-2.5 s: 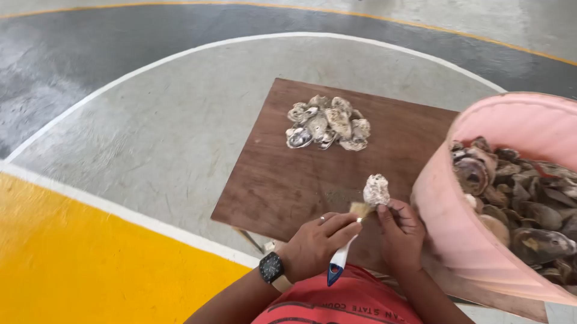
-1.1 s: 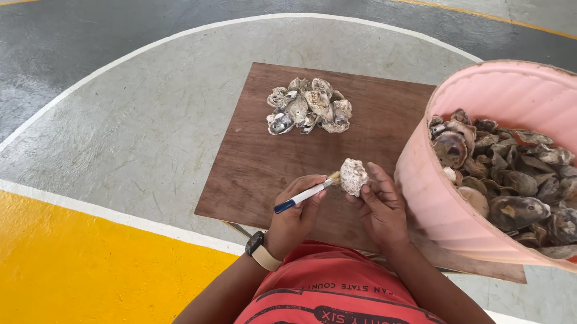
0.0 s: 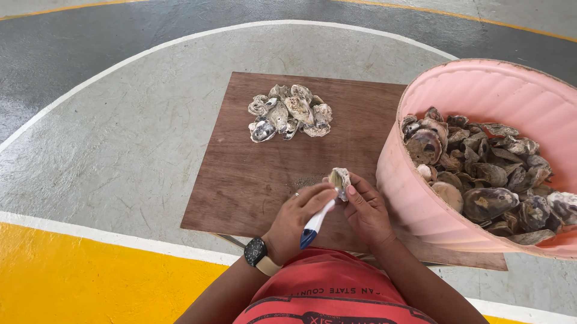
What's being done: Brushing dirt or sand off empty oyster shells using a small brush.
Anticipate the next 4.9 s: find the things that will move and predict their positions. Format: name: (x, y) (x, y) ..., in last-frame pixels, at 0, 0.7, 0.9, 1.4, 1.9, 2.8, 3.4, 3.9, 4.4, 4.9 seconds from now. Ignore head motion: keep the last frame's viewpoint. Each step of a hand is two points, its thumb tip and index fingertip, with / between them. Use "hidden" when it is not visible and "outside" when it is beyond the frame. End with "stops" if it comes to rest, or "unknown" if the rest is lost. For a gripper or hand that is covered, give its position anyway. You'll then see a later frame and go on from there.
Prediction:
left hand: (330, 210)/(336, 193) (327, 210)/(333, 193) (330, 223)/(340, 203) (330, 215)/(337, 197) (326, 210)/(334, 192) (322, 207)/(326, 190) (330, 212)/(335, 191) (327, 209)/(332, 190) (319, 210)/(326, 187) (331, 216)/(336, 194)

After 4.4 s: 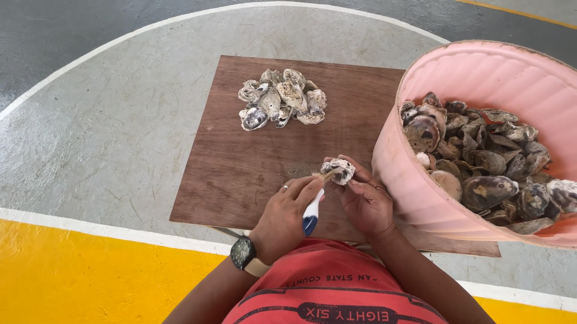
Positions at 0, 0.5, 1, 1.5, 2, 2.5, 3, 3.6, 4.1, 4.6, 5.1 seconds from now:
small paintbrush with white and blue handle: (316, 200) (321, 214) (323, 206) (317, 203) (308, 208) (328, 212) (333, 202) (313, 203) (315, 203) (312, 206) (316, 200)
left hand: (314, 204)/(321, 180) (327, 210)/(333, 187) (327, 206)/(333, 184) (319, 202)/(324, 178) (318, 200)/(318, 183) (317, 206)/(326, 189) (322, 198)/(336, 174) (324, 200)/(326, 184) (321, 204)/(325, 186) (324, 200)/(319, 183) (328, 199)/(324, 182)

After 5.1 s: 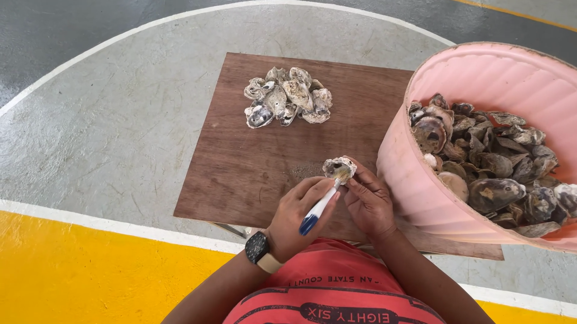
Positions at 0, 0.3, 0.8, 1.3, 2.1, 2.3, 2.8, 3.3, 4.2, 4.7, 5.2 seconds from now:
small paintbrush with white and blue handle: (324, 200) (319, 204) (327, 200) (320, 194) (318, 200) (325, 202) (319, 207) (317, 211) (320, 210) stops
left hand: (336, 199)/(332, 182) (335, 198)/(330, 182) (337, 198)/(334, 181) (330, 191)/(328, 180) (329, 194)/(324, 178) (335, 200)/(334, 182) (322, 206)/(328, 191) (322, 210)/(328, 192) (328, 211)/(334, 194) (326, 211)/(334, 193) (323, 209)/(332, 189)

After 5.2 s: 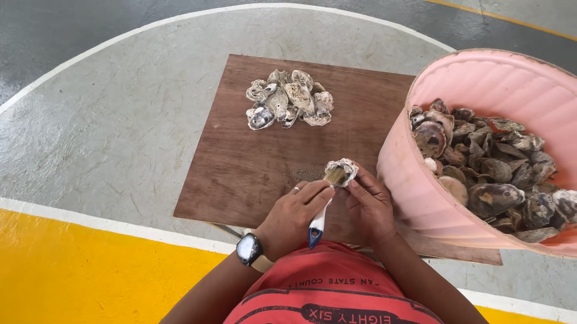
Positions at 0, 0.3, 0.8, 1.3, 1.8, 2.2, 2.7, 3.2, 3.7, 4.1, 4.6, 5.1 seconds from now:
small paintbrush with white and blue handle: (323, 209) (327, 212) (323, 209) (325, 214) (328, 214) (327, 213) (323, 208) (320, 210) (277, 201) (279, 205) (278, 208) (271, 204)
small white oyster shell: (341, 172) (340, 171) (343, 171) (342, 171) (342, 171) (343, 171) (343, 170) (341, 169) (336, 169) (309, 101) (304, 88) (304, 88)
left hand: (324, 209)/(333, 190) (329, 210)/(338, 192) (327, 206)/(334, 188) (326, 207)/(335, 187) (325, 211)/(334, 189) (328, 210)/(336, 191) (332, 206)/(336, 189) (325, 210)/(334, 191) (282, 202)/(286, 184) (275, 207)/(286, 187) (276, 208)/(285, 189) (267, 209)/(281, 187)
right hand: (352, 183)/(348, 164) (352, 182)/(346, 162) (357, 180)/(348, 161) (356, 179)/(348, 162) (354, 181)/(348, 163) (354, 182)/(350, 161) (354, 181)/(350, 159) (351, 182)/(349, 159) (344, 182)/(343, 160) (307, 113)/(314, 103) (313, 106)/(322, 93) (426, 213)/(430, 163)

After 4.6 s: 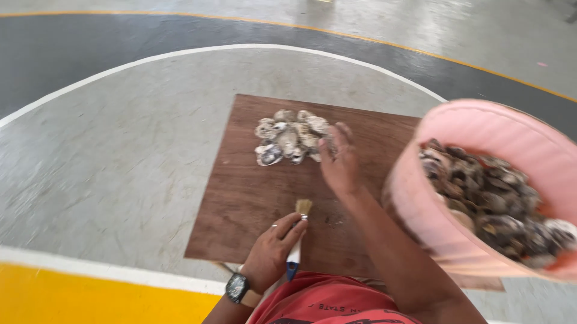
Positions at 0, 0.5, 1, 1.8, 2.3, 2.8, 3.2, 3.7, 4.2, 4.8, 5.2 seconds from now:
small paintbrush with white and blue handle: (298, 239) (291, 236) (290, 236) (295, 237) (298, 239) (297, 238) (301, 235) (318, 228) (297, 210) (318, 202) (318, 202)
oyster shell with dark spot: hidden hidden hidden hidden (481, 145) (481, 242) (338, 199) (339, 188) (344, 184) (343, 188) (364, 182)
left hand: (295, 240)/(304, 221) (284, 241)/(298, 219) (287, 240)/(297, 218) (290, 239)/(300, 218) (299, 239)/(303, 222) (302, 234)/(305, 220) (310, 226)/(308, 213) (327, 220)/(328, 206) (295, 219)/(301, 191) (331, 286)/(335, 250) (355, 259)/(364, 221)
right hand: (323, 140)/(330, 128) (462, 246)/(464, 204) (460, 162)/(444, 148) (466, 163)/(463, 154) (492, 134)/(485, 129) (512, 235)/(500, 226) (346, 201)/(342, 198) (345, 194)/(343, 179) (346, 191)/(348, 179) (344, 195)/(347, 182) (365, 191)/(370, 177)

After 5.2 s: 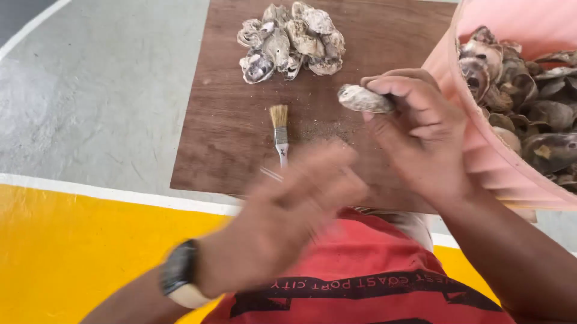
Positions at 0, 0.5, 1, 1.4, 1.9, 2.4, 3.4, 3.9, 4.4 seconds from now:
small paintbrush with white and blue handle: (281, 144) (281, 144) (281, 144) (281, 144) (281, 144) (281, 144) (281, 144) (281, 144) (290, 131)
oyster shell with dark spot: (364, 99) (352, 98) (364, 113) (360, 124) (352, 133) (351, 136) (362, 128) (360, 123) (365, 129)
left hand: (330, 218)/(346, 163) (343, 264)/(370, 249) (281, 222)/(288, 206) (263, 199)/(266, 189) (291, 192)/(294, 181) (326, 181)/(329, 169) (304, 203)/(312, 199) (275, 213)/(275, 207) (301, 158)/(301, 151)
right hand: (368, 113)/(374, 89) (368, 105)/(362, 86) (388, 103)/(365, 99) (382, 115)/(366, 112) (372, 128)/(357, 123) (371, 130)/(357, 126) (383, 123)/(368, 116) (378, 120)/(368, 110) (387, 129)/(370, 117)

